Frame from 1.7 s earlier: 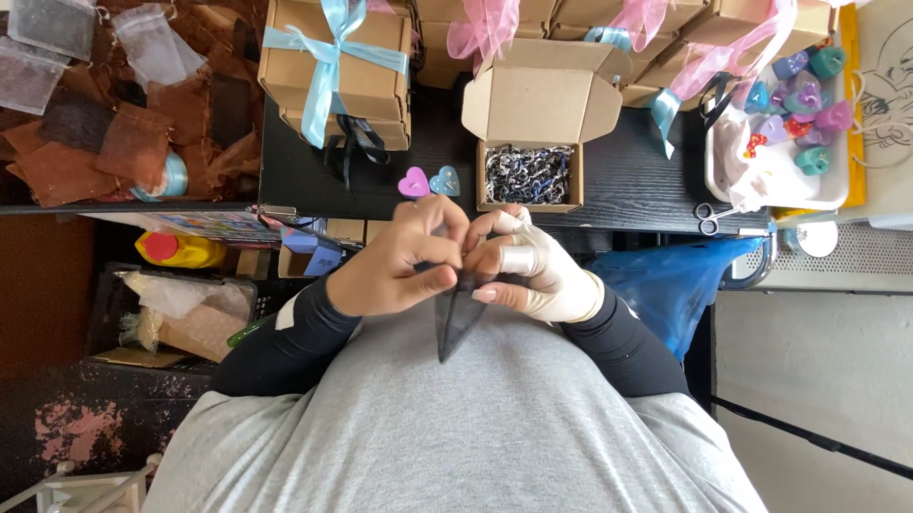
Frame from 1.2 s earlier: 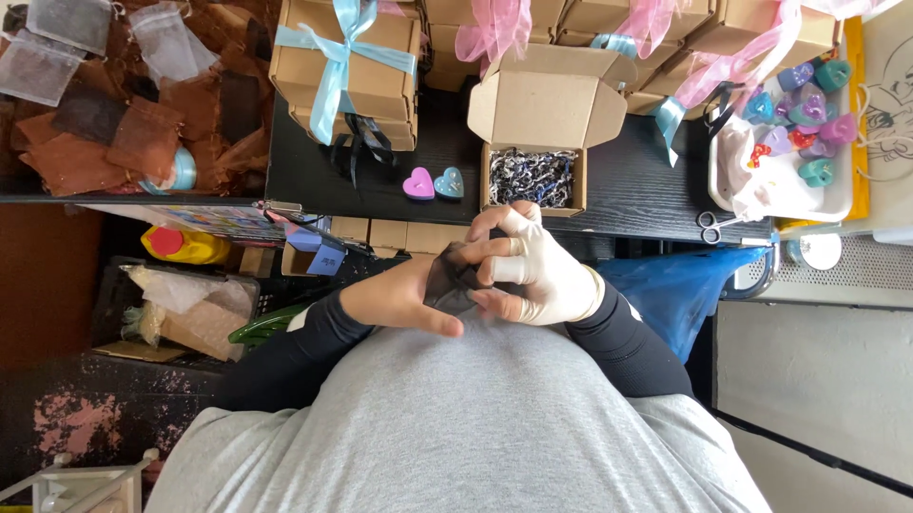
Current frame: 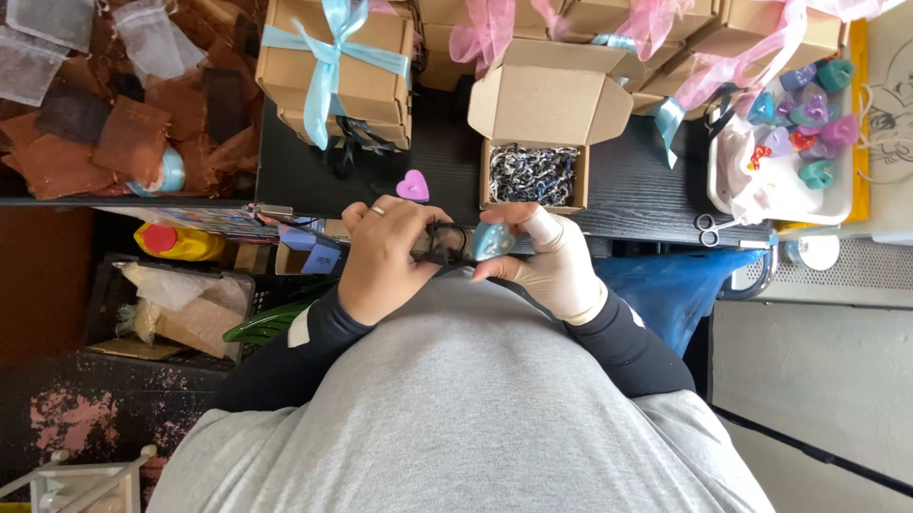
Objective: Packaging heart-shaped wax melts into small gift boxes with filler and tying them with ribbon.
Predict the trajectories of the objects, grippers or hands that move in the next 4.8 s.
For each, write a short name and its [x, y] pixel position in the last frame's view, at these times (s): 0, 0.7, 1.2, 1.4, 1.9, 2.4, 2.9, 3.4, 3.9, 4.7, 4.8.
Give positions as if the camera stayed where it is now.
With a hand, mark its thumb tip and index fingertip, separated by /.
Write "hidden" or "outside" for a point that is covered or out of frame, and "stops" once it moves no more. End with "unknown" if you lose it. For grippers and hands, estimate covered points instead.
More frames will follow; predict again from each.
black organza pouch: [444, 245] [478, 245] [478, 254] [477, 253] [466, 256] [486, 243] [587, 171] [571, 172] stops
blue heart wax melt: [492, 241] [476, 241] [477, 271] [472, 263] [460, 261] [477, 250] [578, 183] [566, 181] stops
left hand: [441, 255]/[442, 224] [489, 267]/[477, 234] [487, 252]/[477, 236] [466, 216]/[480, 228] [437, 188]/[461, 200] [445, 180]/[465, 198] [439, 197]/[438, 202] [426, 205]/[420, 208] [424, 208]/[418, 211] [434, 201]/[405, 155] [433, 199]/[408, 159]
right hand: [473, 281]/[490, 217] [468, 290]/[496, 238] [489, 253]/[500, 242] [493, 252]/[501, 240] [519, 273]/[531, 266] [470, 281]/[478, 222] [578, 188]/[585, 167] [562, 181]/[581, 157] [573, 176]/[602, 122] [553, 175]/[580, 153] [566, 174]/[590, 156]

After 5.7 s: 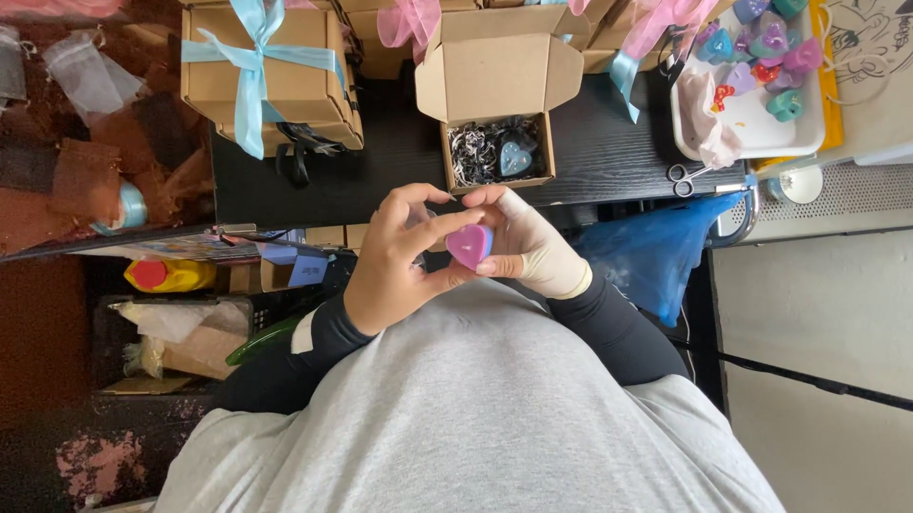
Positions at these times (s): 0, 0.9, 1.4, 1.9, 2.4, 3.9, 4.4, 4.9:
pink heart wax melt: [469, 245] [478, 276] [460, 262] [464, 245] [508, 235] [454, 241] [443, 259] [435, 259]
white organza pouch: hidden [412, 179] [430, 177] [440, 178] [455, 216] [454, 239] [457, 245] [448, 243]
left hand: [481, 275]/[470, 212] [407, 197]/[370, 129] [408, 197]/[405, 145] [423, 208]/[417, 150] [390, 217]/[386, 163] [487, 277]/[465, 235] [449, 231]/[469, 224] [437, 207]/[459, 207]
right hand: [482, 270]/[467, 200] [479, 308]/[458, 267] [458, 283]/[445, 245] [459, 269]/[453, 227] [496, 269]/[497, 213] [467, 299]/[469, 239] [475, 254]/[489, 240] [472, 264]/[482, 252]

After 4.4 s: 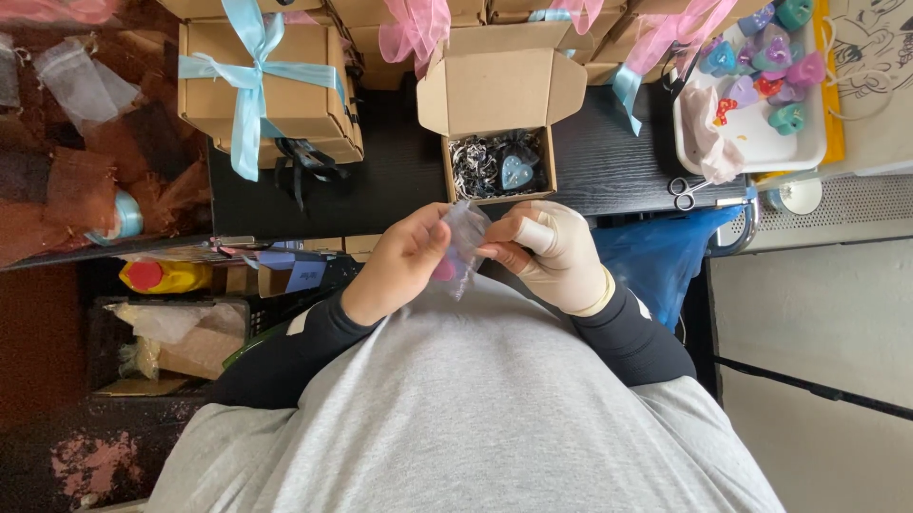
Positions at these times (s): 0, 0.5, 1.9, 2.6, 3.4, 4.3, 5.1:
pink heart wax melt: [445, 265] [436, 263] [482, 164] [473, 169] [470, 175] [456, 181] [466, 186]
white organza pouch: [458, 248] [449, 246] [475, 155] [470, 162] [470, 172] [454, 179] [463, 183]
left hand: [451, 234]/[470, 226] [439, 209]/[460, 209] [465, 179]/[454, 183] [463, 180]/[452, 176] [456, 164]/[452, 148] [464, 226]/[426, 123] [462, 220]/[424, 120]
right hand: [477, 257]/[491, 243] [473, 267]/[483, 255] [481, 135]/[465, 123] [482, 154]/[482, 141] [485, 196]/[479, 153] [472, 199]/[460, 163] [481, 185]/[466, 170]

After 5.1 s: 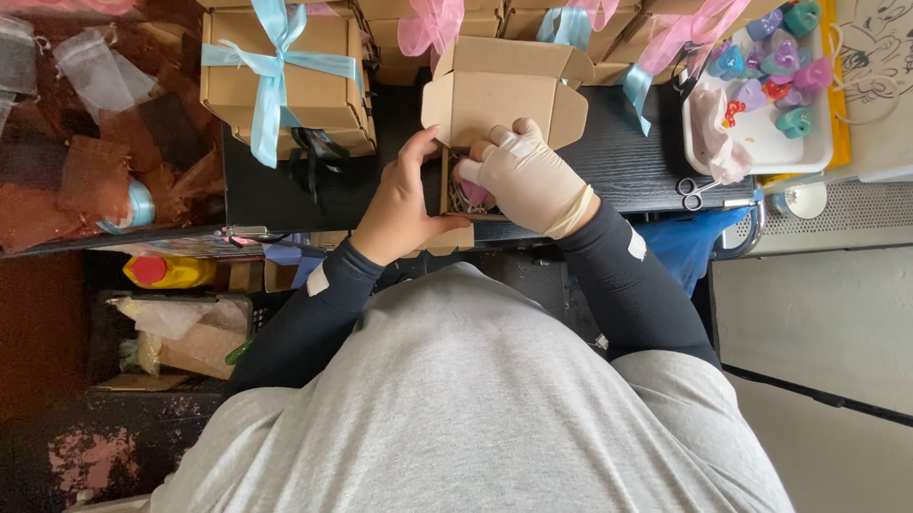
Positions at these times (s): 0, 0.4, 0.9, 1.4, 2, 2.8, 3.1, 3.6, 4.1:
black organza pouch: hidden [513, 192] [510, 215] hidden hidden hidden hidden hidden hidden
blue heart wax melt: hidden [512, 195] [508, 219] hidden hidden hidden hidden hidden hidden
pink heart wax melt: [472, 192] [472, 189] [462, 214] hidden hidden hidden hidden hidden hidden
white organza pouch: [469, 190] [469, 186] [459, 211] hidden hidden hidden hidden hidden hidden
small cardboard gift box: [494, 180] [492, 182] [489, 207] [486, 249] [485, 242] [485, 220] [481, 188] [487, 143] [489, 144]
left hand: [467, 225]/[432, 126] [469, 230]/[415, 118] [464, 253]/[439, 161] [453, 286]/[449, 221] [460, 276]/[399, 174] [446, 244]/[466, 226] [443, 217]/[462, 197] [334, 251]/[320, 249] [227, 243]/[207, 247]
right hand: [487, 191]/[473, 176] [559, 145]/[582, 120] [518, 245]/[543, 162] [491, 287]/[533, 223] [501, 284]/[566, 189] [527, 240]/[535, 216] [483, 245]/[493, 197] [490, 188]/[495, 149] [480, 186]/[488, 149]

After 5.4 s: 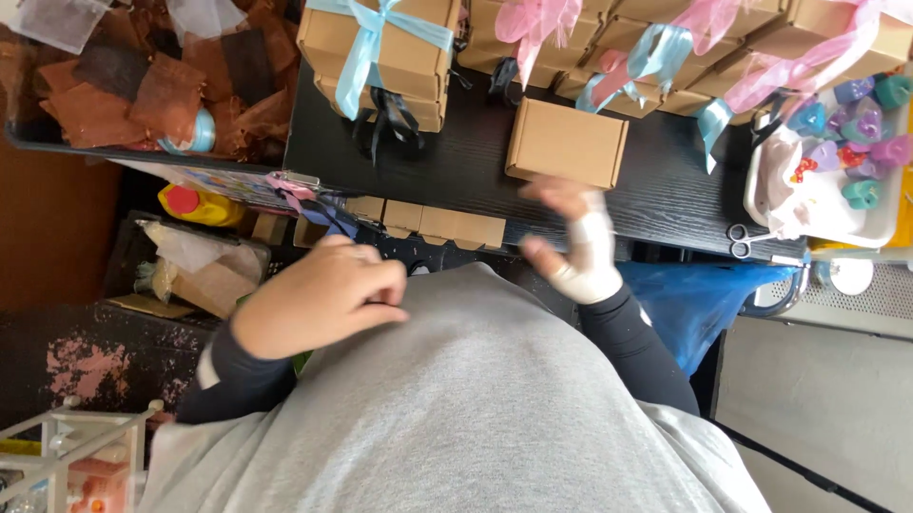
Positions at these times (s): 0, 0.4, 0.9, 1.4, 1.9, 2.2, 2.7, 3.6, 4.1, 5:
small cardboard gift box: [566, 144] [566, 144] [566, 144] [566, 144] [566, 144] [566, 144] [566, 144] [566, 144] [569, 149] [543, 199]
black ribbon: [337, 225] [507, 259] [564, 225] [515, 261] [517, 251] [507, 251] [527, 258] [541, 242] [480, 235] hidden
left hand: [404, 315]/[383, 301] [487, 265]/[461, 250] [435, 214]/[435, 193] [475, 270]/[488, 250] [481, 248]/[514, 242] [473, 238]/[496, 241] [525, 270]/[514, 253] [515, 241]/[530, 181] [450, 239]/[474, 232] [507, 187]/[518, 180]
right hand: [522, 241]/[541, 192] [514, 291]/[495, 246] [709, 242]/[717, 237] [536, 272]/[531, 226] [514, 263]/[528, 250] [529, 268]/[528, 258] [543, 276]/[537, 263] [574, 226]/[592, 250] [577, 194]/[620, 122] [647, 249]/[613, 177]

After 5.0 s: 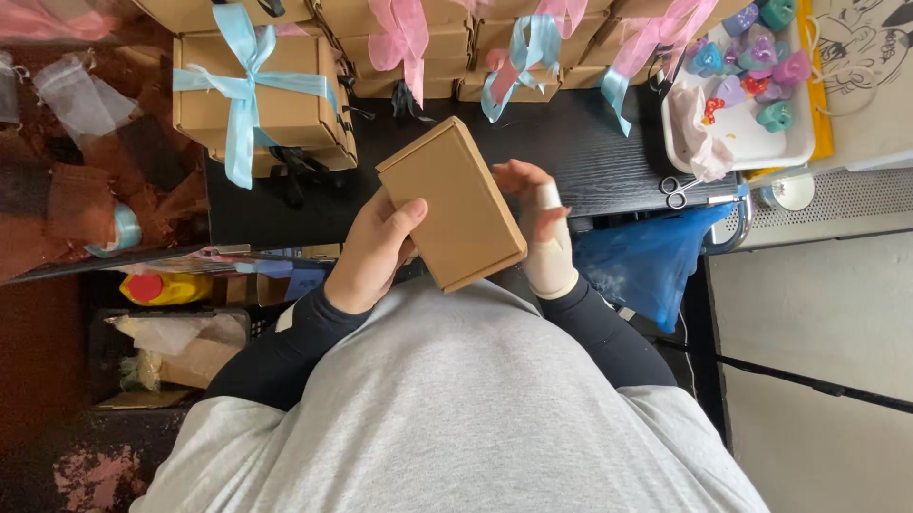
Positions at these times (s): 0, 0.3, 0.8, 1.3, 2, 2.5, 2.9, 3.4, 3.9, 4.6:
small cardboard gift box: [451, 204] [464, 240] [440, 247] [433, 207] [467, 189] [467, 189] [467, 189] [457, 203] [448, 211] [458, 201]
black ribbon: hidden hidden [507, 249] [522, 223] [541, 177] [482, 219] [530, 186] [578, 199] [571, 193] [524, 217]
left hand: [418, 200]/[434, 188] [431, 221]/[447, 185] [411, 214]/[467, 212] [405, 189]/[416, 154] [449, 177]/[395, 111] [503, 239]/[471, 111] [499, 221]/[504, 137] [472, 266]/[512, 173] [449, 271]/[501, 201] [501, 257]/[504, 181]
right hand: [563, 226]/[521, 163] [481, 232]/[461, 201] [512, 235]/[490, 249] [573, 216]/[583, 242] [569, 149]/[590, 172] [462, 238]/[463, 174] [550, 147]/[532, 151] [636, 130]/[607, 133] [624, 164]/[624, 144] [552, 222]/[540, 110]

